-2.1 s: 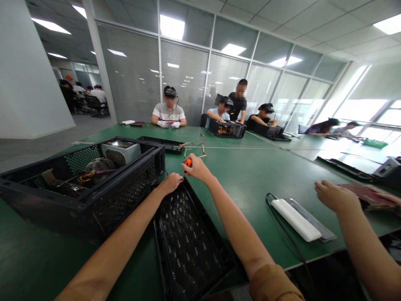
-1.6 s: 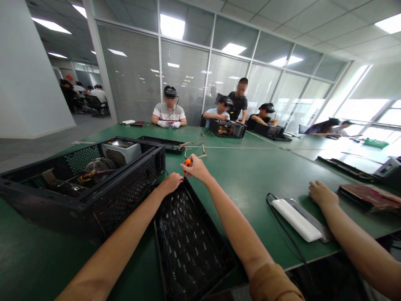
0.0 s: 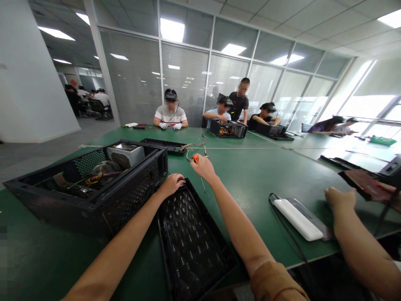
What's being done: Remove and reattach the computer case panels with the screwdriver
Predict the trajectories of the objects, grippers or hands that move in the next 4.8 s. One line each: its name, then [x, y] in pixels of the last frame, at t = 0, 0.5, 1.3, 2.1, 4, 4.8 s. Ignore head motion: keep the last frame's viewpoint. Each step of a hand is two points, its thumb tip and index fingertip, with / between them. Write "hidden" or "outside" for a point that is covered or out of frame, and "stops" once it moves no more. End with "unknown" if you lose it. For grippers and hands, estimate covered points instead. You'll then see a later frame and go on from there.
orange-handled screwdriver: [197, 163] [210, 193] [171, 217] [169, 182] [186, 196] [187, 196]
black computer case with mesh vents: [97, 187] [97, 187] [127, 165] hidden [162, 114] [162, 114]
perforated black front panel: [191, 238] [190, 238] [151, 205] [156, 169] [156, 144] [163, 130]
left hand: [184, 181]/[185, 182] [57, 226]/[55, 220] [89, 175]/[83, 173] unknown
right hand: [192, 164]/[193, 161] [211, 199]/[208, 198] [159, 229]/[172, 203] [153, 177]/[168, 169] [175, 196]/[179, 184] [177, 195]/[180, 184]

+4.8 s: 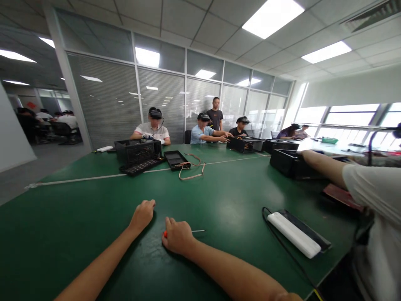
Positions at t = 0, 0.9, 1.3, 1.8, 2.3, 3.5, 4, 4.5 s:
orange-handled screwdriver: [175, 233] [193, 215] [194, 217] [169, 194] hidden hidden hidden [182, 187]
left hand: [153, 206]/[154, 208] [153, 232]/[157, 231] [155, 232]/[158, 231] [157, 233]/[159, 231] [143, 233]/[146, 228] [146, 234]/[150, 228] stops
right hand: [163, 236]/[166, 219] [179, 208]/[184, 203] [179, 211]/[181, 210] [168, 201]/[169, 193] [178, 192]/[180, 183] [178, 189]/[181, 182] [178, 190]/[182, 185] [181, 189]/[185, 179]

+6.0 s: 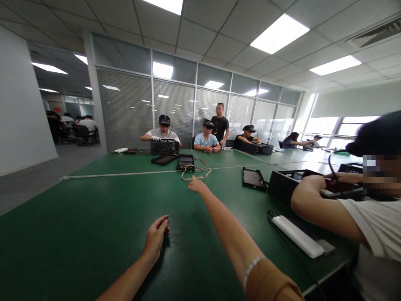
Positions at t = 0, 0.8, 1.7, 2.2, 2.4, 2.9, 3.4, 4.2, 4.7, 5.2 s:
orange-handled screwdriver: hidden [192, 207] [193, 237] [194, 234] [193, 235] [193, 236] [193, 236] [200, 272] outside [284, 228]
black computer case with silver power supply: [291, 187] [291, 187] [291, 187] [291, 187] [291, 187] [291, 187] [291, 187] [291, 187] [234, 202] [233, 210]
left hand: [169, 221]/[169, 217] [167, 222]/[167, 218] [180, 228]/[180, 224] [182, 228]/[183, 225] [182, 228]/[183, 224] [181, 228]/[182, 225] [181, 228]/[182, 225] [189, 214]/[191, 213] [221, 193]/[224, 192] [216, 200]/[219, 199]
right hand: [190, 189]/[194, 178] [185, 202]/[187, 200] [184, 239]/[183, 228] [186, 235]/[184, 223] [186, 235]/[183, 225] [186, 237]/[187, 233] [186, 238]/[187, 235] [190, 273]/[190, 266] outside [275, 228]/[277, 218]

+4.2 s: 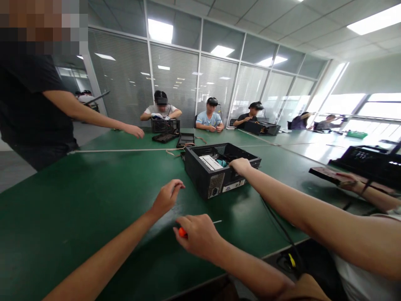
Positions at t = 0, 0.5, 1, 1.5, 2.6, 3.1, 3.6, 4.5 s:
orange-handled screwdriver: [188, 231] [239, 289] [270, 201] [223, 259] [204, 235] [205, 216] [197, 229] [190, 171]
black computer case with silver power supply: [221, 169] [222, 174] [220, 180] [172, 209] [111, 214] [116, 207] [122, 197] [117, 195]
solid black front panel: [251, 156] [251, 156] [251, 156] [251, 156] [206, 207] [177, 252] [144, 256] [149, 249]
left hand: [181, 186]/[184, 185] [214, 169]/[218, 168] [209, 175]/[212, 174] [134, 185]/[137, 184] [20, 226]/[30, 227] [36, 208]/[51, 200] [45, 193]/[49, 188] [177, 197]/[178, 196]
right hand: [178, 231]/[179, 226] [227, 281]/[221, 271] [262, 201]/[265, 192] [207, 265]/[210, 226] [199, 237]/[202, 236] [196, 215]/[191, 208] [186, 240]/[189, 229] [187, 171]/[187, 168]

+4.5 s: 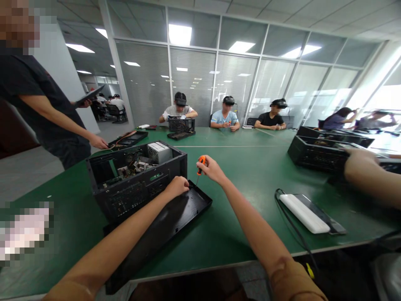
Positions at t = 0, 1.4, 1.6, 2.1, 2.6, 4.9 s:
orange-handled screwdriver: [201, 165] [195, 170] [194, 169] [194, 167] [196, 168] [198, 214]
solid black front panel: [163, 230] [163, 225] [165, 225] [162, 223] [160, 221] [164, 213]
right hand: [198, 165]/[199, 162] [193, 174]/[193, 170] [190, 174]/[192, 170] [190, 167]/[191, 169] [190, 168]/[192, 166] [188, 221]/[196, 214]

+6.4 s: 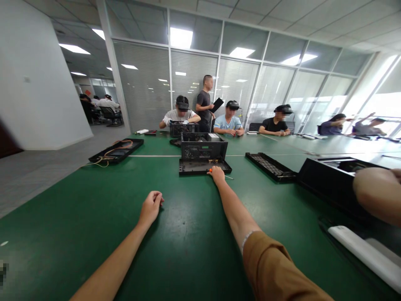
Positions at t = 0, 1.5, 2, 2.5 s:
orange-handled screwdriver: [214, 172] [229, 247] hidden outside
black computer case with perforated end: [335, 184] [335, 184] [269, 184] [261, 183]
left hand: [162, 194]/[162, 196] [163, 200]/[164, 195] [285, 192]/[279, 192] [287, 186]/[284, 187]
right hand: [208, 173]/[213, 171] [221, 253]/[223, 247] outside [356, 263]/[344, 262]

